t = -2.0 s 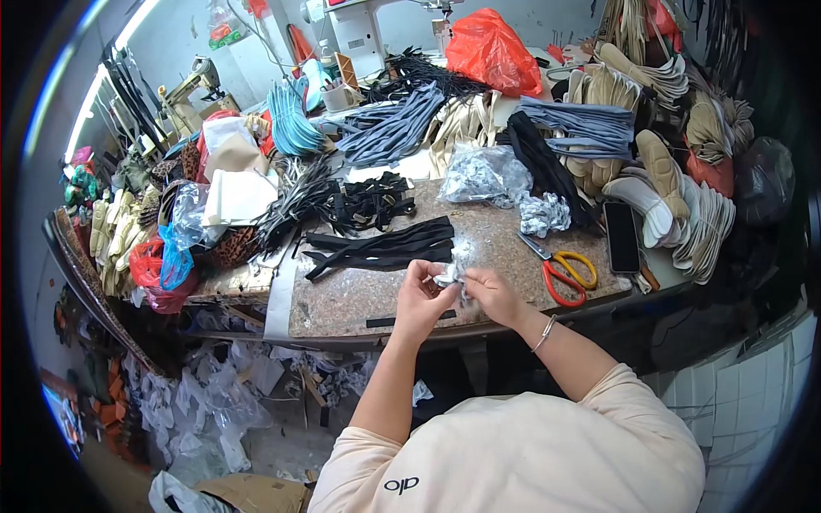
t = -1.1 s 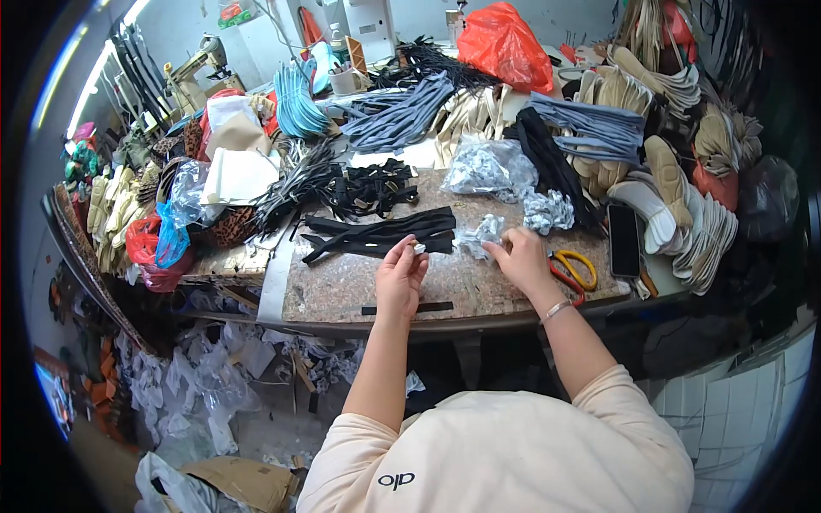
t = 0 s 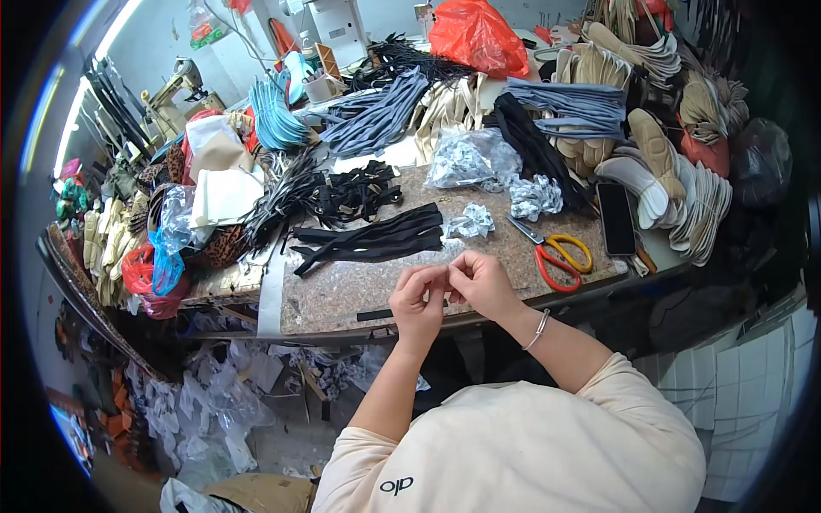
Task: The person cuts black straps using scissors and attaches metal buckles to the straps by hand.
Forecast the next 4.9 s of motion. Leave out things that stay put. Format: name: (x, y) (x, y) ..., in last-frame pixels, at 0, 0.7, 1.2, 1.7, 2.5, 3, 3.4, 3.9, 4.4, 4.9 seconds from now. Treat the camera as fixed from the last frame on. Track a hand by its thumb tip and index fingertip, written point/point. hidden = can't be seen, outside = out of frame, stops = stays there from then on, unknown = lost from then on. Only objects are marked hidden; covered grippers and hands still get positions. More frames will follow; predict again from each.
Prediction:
red and yellow handled scissors: (553, 254) (553, 254) (553, 254) (553, 254) (543, 247) (539, 265) (507, 311) (507, 313) (540, 270) (556, 254)
long black strap: hidden hidden hidden (382, 259) (422, 278) (440, 283) (443, 295) (442, 298) (434, 292) (423, 295)
small gold metal buckle: (448, 268) (454, 275) (472, 261) (493, 254) (498, 262) (498, 262) (498, 262) (498, 262) (498, 262) (478, 261)
left hand: (442, 283)/(441, 268) (452, 292)/(449, 274) (436, 261)/(438, 249) (424, 255)/(421, 246) (437, 255)/(436, 251) (451, 262)/(451, 268) (458, 278)/(454, 285) (458, 281)/(455, 289) (445, 274)/(450, 273) (430, 274)/(438, 264)
right hand: (448, 273)/(449, 280) (454, 281)/(456, 285) (476, 263)/(473, 260) (497, 259)/(492, 252) (540, 261)/(540, 248) (556, 293)/(548, 265) (514, 341)/(496, 296) (515, 352)/(495, 300) (546, 285)/(539, 257) (498, 264)/(491, 256)

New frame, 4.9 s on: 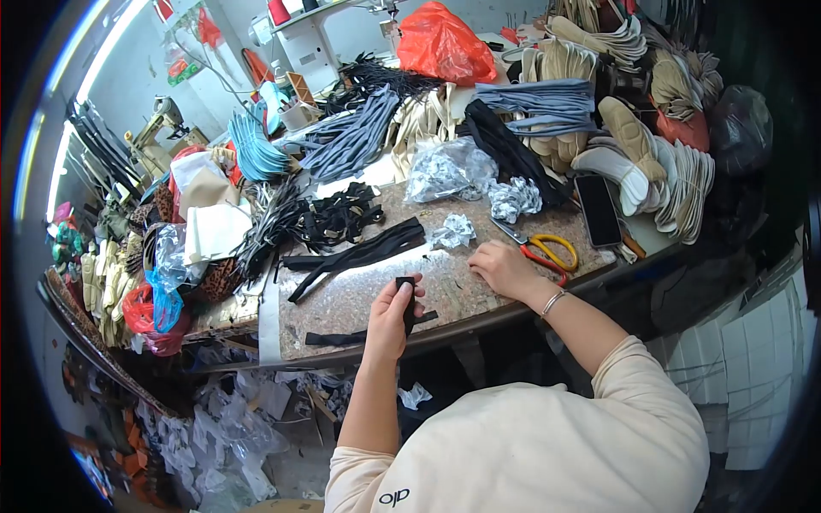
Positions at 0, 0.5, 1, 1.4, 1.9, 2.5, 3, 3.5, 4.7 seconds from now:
long black strap: (408, 308) (424, 286) (427, 297) (419, 308) (424, 303) (428, 286) (432, 304) (442, 330) (442, 312)
small gold metal buckle: (456, 269) (433, 271) (427, 282) (445, 259) (442, 279) (434, 285) (438, 292) (443, 316) (440, 308)
left hand: (412, 286)/(419, 275) (439, 283)/(429, 260) (440, 288)/(425, 262) (422, 287)/(418, 273) (431, 290)/(424, 273) (432, 295)/(428, 279) (436, 303)/(437, 287) (429, 305)/(444, 306) (444, 321)/(438, 310)
right hand: (480, 268)/(472, 261) (446, 281)/(438, 277) (435, 282)/(428, 279) (450, 267)/(445, 263) (446, 277)/(440, 276) (447, 288)/(444, 286) (447, 292)/(437, 284) (455, 310)/(445, 312) (453, 312)/(448, 308)

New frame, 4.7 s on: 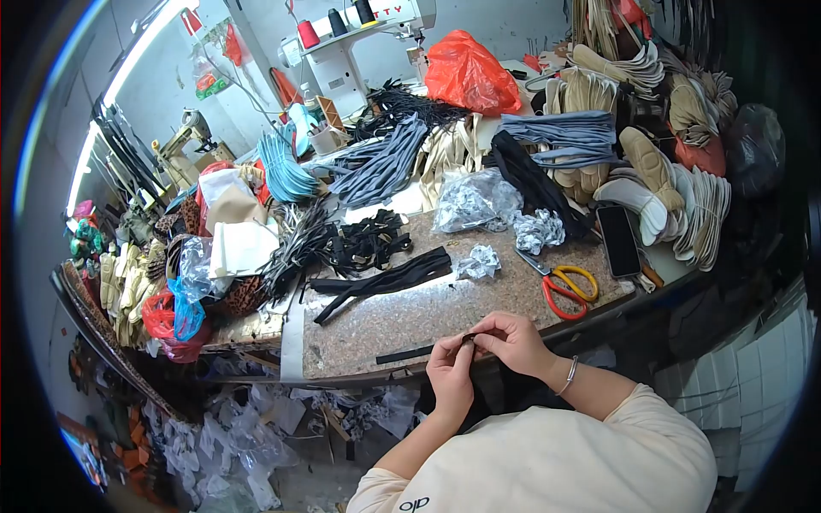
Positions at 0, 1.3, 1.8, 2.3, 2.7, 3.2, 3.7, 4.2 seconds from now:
small bunch of crumpled white buckle wrappers: (478, 263) (478, 263) (478, 263) (478, 263) (478, 263) (478, 263) (456, 283) (467, 310)
long black strap: (468, 341) (443, 319) (406, 312) (398, 362) (434, 375) (427, 333) (437, 300) (439, 316)
small gold metal buckle: (467, 337) (431, 289) (335, 244) hidden hidden hidden hidden hidden
left hand: (469, 349)/(465, 339) (420, 296)/(420, 293) (334, 250)/(329, 245) (310, 325)/(304, 317) (446, 383)/(443, 358) (442, 338)/(450, 332) (443, 293)/(442, 294) (444, 300)/(443, 305)
right hand: (479, 341)/(474, 337) (443, 350)/(434, 338) (468, 372)/(460, 379) (474, 380)/(481, 397) (436, 364)/(457, 383) (485, 253)/(484, 244) (468, 274)/(464, 272) (483, 265)/(481, 263)

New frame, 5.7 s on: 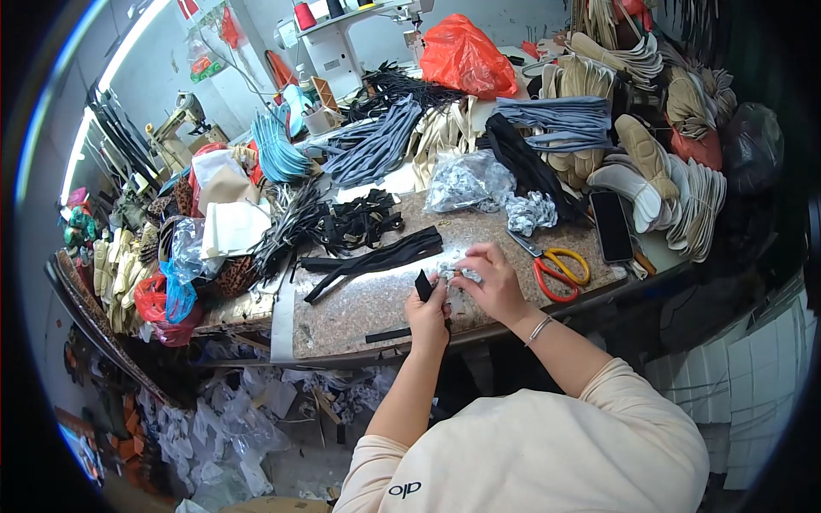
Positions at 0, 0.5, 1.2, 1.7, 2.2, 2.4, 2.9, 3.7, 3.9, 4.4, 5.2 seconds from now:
small bunch of crumpled white buckle wrappers: (459, 274) (453, 275) (450, 309) (454, 302) (458, 306) (463, 301) (470, 319) (467, 323) (469, 323) (462, 314) hidden
long black strap: (425, 290) (418, 299) (435, 297) (441, 301) (437, 294) (441, 299) (452, 306) (459, 300) (460, 301) (451, 318) (455, 298)
small gold metal buckle: hidden hidden hidden hidden hidden (471, 251) (463, 275) (463, 286) (462, 289) (463, 299) (458, 292)
left hand: (441, 283)/(437, 274) (421, 282)/(422, 275) (451, 298)/(454, 304) (459, 303)/(461, 308) (440, 280)/(459, 292) (439, 279)/(466, 288) (453, 291)/(473, 296) (462, 296)/(476, 301) (463, 298)/(476, 302) (450, 290)/(456, 290) (454, 303)/(452, 295)
right hand: (457, 273)/(462, 265) (476, 272)/(476, 266) (463, 301)/(460, 295) (476, 301)/(472, 298) (460, 284)/(456, 275) (472, 261)/(469, 252) (474, 279)/(464, 274) (472, 291)/(461, 286) (472, 293)/(463, 287) (472, 301)/(468, 296) (470, 300)/(465, 299)

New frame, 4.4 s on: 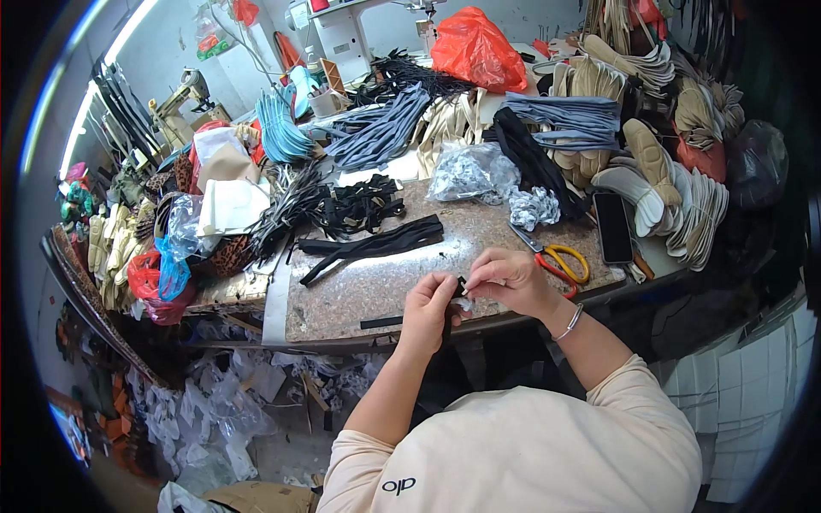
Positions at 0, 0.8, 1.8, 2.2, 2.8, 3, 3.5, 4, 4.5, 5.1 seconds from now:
long black strap: (450, 308) (456, 287) (446, 312) (455, 309) (460, 308) (460, 312) (405, 233) (409, 244) (391, 252) (457, 209)
small gold metal buckle: (464, 289) (460, 281) (457, 283) (457, 280) (454, 275) (455, 282) (380, 137) (346, 170) (332, 176) hidden
left hand: (451, 279)/(456, 280) (454, 293)/(453, 285) (450, 288)/(452, 279) (452, 291)/(451, 282) (448, 287)/(449, 281) (452, 289)/(454, 284) (374, 145)/(371, 144) (340, 161)/(339, 160) (326, 172)/(327, 177) (340, 245)/(338, 229)
right hand: (473, 291)/(469, 286) (471, 290)/(467, 289) (464, 294)/(463, 280) (461, 287)/(458, 276) (468, 281)/(462, 273) (467, 292)/(460, 280) (421, 323)/(410, 309) (446, 322)/(438, 314) (453, 320)/(451, 322) (562, 186)/(554, 172)

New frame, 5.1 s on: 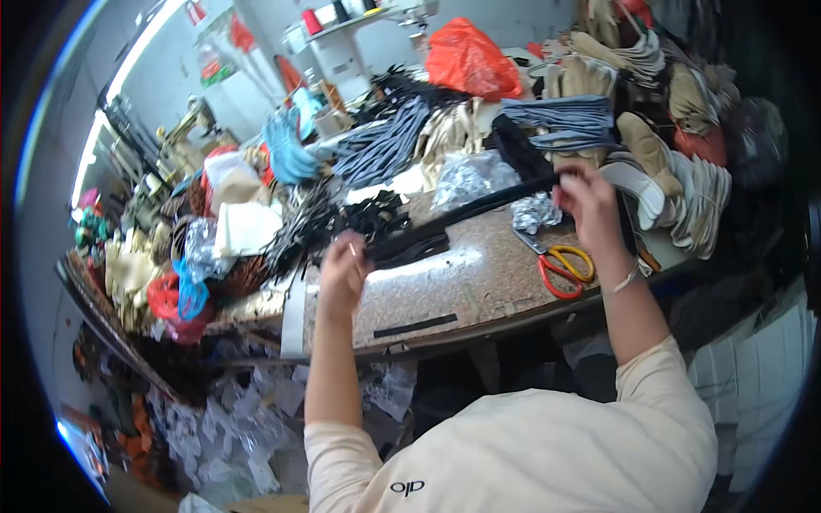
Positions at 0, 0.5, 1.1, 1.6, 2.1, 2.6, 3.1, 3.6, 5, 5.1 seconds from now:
long black strap: (462, 213) (493, 253) (485, 263) (481, 265) (485, 266) (484, 271) (484, 270) (477, 268) (430, 240) (455, 249)
small gold metal buckle: hidden (475, 202) (472, 257) (486, 276) (490, 277) (490, 281) (489, 282) (482, 276) hidden hidden
left hand: (354, 251)/(352, 236) (492, 276)/(486, 242) (471, 262)/(479, 255) (474, 268)/(485, 266) (479, 271)/(487, 272) (481, 276)/(487, 275) (479, 277)/(484, 277) (471, 269)/(480, 262) (431, 247)/(427, 242) (447, 258)/(443, 252)
right hand: (562, 186)/(553, 173) (482, 216)/(473, 178) (486, 221)/(475, 217) (491, 231)/(478, 218) (476, 237)/(476, 237) (473, 241)/(473, 240) (473, 241)/(476, 250) (468, 236)/(471, 245) (465, 272)/(450, 267) (461, 228)/(448, 223)

